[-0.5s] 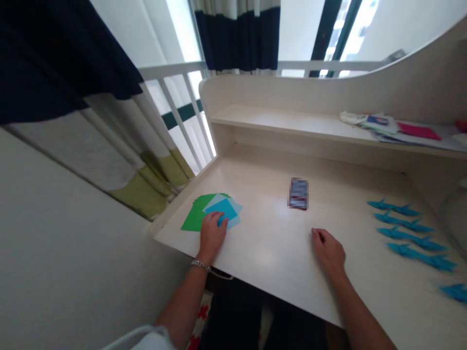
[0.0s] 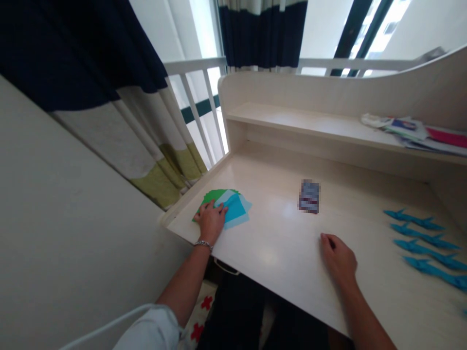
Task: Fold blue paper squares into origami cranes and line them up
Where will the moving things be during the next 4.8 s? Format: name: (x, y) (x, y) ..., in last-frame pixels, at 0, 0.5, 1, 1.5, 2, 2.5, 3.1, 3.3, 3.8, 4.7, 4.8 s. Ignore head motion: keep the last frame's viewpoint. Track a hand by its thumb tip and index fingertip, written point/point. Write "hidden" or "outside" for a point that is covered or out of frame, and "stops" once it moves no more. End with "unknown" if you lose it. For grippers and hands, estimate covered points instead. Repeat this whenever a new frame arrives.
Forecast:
blue paper square: (233, 208) (275, 222) (303, 244) (309, 236) (309, 234) (310, 233) (308, 224) (314, 210) (316, 213) (313, 217) (313, 217)
left hand: (226, 208)/(224, 206) (263, 224)/(265, 216) (292, 231)/(289, 217) (295, 227)/(297, 217) (301, 249)/(303, 237) (302, 240)/(303, 238) (303, 226)/(301, 229) (308, 215)/(306, 216) (309, 214)/(302, 210) (307, 215)/(305, 207) (306, 216)/(306, 207)
right hand: (325, 237)/(324, 238) (304, 239)/(304, 230) (317, 234)/(316, 235) (320, 233)/(318, 224) (307, 252)/(305, 243) (312, 251)/(308, 241) (316, 230)/(313, 229) (322, 220)/(321, 219) (321, 216)/(320, 214) stops

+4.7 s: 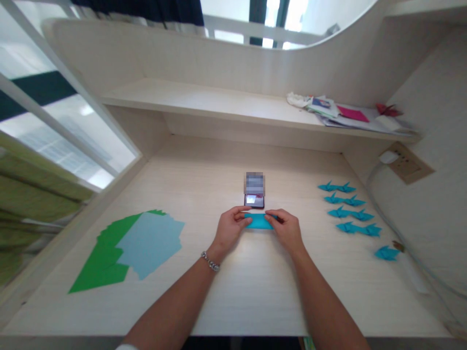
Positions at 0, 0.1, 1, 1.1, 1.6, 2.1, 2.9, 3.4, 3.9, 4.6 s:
blue paper square: (258, 222) (258, 222) (258, 225) (258, 227) (256, 230) (255, 231) (253, 237) (253, 238) (254, 235) (255, 232)
left hand: (252, 220)/(251, 209) (252, 220)/(251, 209) (254, 222)/(254, 218) (255, 223)/(256, 220) (257, 224)/(258, 216) (258, 223)/(259, 216) (258, 224)/(259, 222) (259, 224)/(259, 222) (257, 220)/(256, 219) (255, 216)/(254, 217)

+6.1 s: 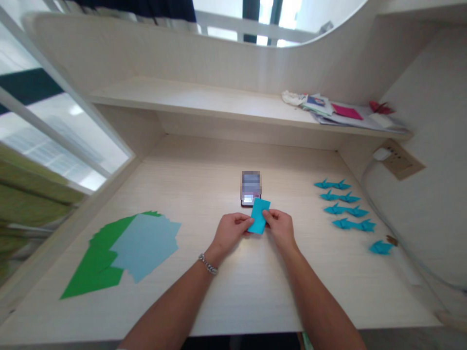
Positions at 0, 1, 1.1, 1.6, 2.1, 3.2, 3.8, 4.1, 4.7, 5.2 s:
blue paper square: (259, 216) (258, 214) (258, 213) (251, 214) (242, 228) (235, 218) (258, 234) (266, 228) (248, 233) (247, 234)
left hand: (255, 220)/(255, 221) (255, 221)/(254, 220) (256, 222)/(253, 222) (253, 219)/(250, 219) (246, 216)/(242, 211) (232, 205)/(226, 202) (250, 229)/(252, 233) (246, 223)/(249, 222) (252, 224)/(253, 222) (252, 224)/(253, 220)
right hand: (264, 211)/(261, 213) (259, 215)/(259, 219) (259, 214)/(259, 218) (255, 217)/(255, 223) (250, 234)/(252, 238) (261, 224)/(260, 226) (263, 218)/(263, 221) (272, 213)/(271, 215) (257, 225)/(257, 223) (259, 225)/(258, 222)

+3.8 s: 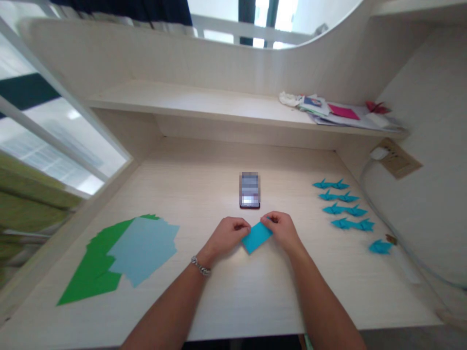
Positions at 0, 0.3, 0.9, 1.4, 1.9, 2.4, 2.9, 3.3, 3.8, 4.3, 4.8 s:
blue paper square: (257, 236) (265, 229) (247, 236) (246, 236) (244, 238) (245, 240) (246, 241) (246, 240) (247, 237) stops
left hand: (249, 231)/(251, 235) (245, 225)/(248, 224) (251, 225)/(252, 224) (251, 226)/(252, 221) (249, 226)/(250, 224) (248, 231)/(253, 226) (247, 231)/(252, 229) (249, 230)/(252, 225) stops
right hand: (262, 220)/(262, 222) (271, 215)/(270, 217) (256, 226)/(256, 224) (258, 227)/(257, 224) (260, 227)/(257, 221) (255, 229)/(253, 227) (254, 231)/(253, 227) (255, 232)/(254, 227) (254, 229)/(255, 225) (256, 226)/(258, 216) (257, 223)/(262, 215)

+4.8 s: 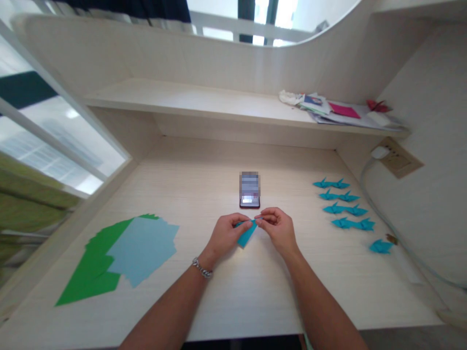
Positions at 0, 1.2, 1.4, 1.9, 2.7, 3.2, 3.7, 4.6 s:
left hand: (252, 225)/(252, 224) (252, 224)/(252, 224) (252, 224)/(253, 225) (252, 226)/(253, 224) (252, 226)/(253, 227) (251, 224)/(248, 229) (245, 216)/(241, 223) (248, 221)/(248, 224)
right hand: (257, 222)/(262, 214) (259, 218)/(258, 215) (255, 222)/(255, 220) (253, 225)/(253, 223) (253, 226)/(254, 223) (253, 224)/(254, 227) (256, 220)/(257, 221) (253, 224)/(253, 227)

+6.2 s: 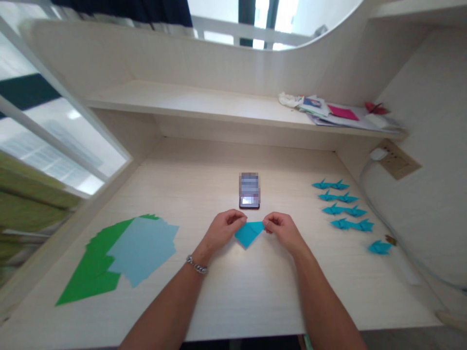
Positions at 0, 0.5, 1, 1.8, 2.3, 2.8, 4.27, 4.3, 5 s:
right hand: (265, 221)/(266, 226) (263, 230)/(260, 232) (263, 218)/(263, 222) (257, 224)/(257, 226) (259, 230)/(253, 223) (252, 230)/(250, 227) (253, 228)/(253, 222) stops

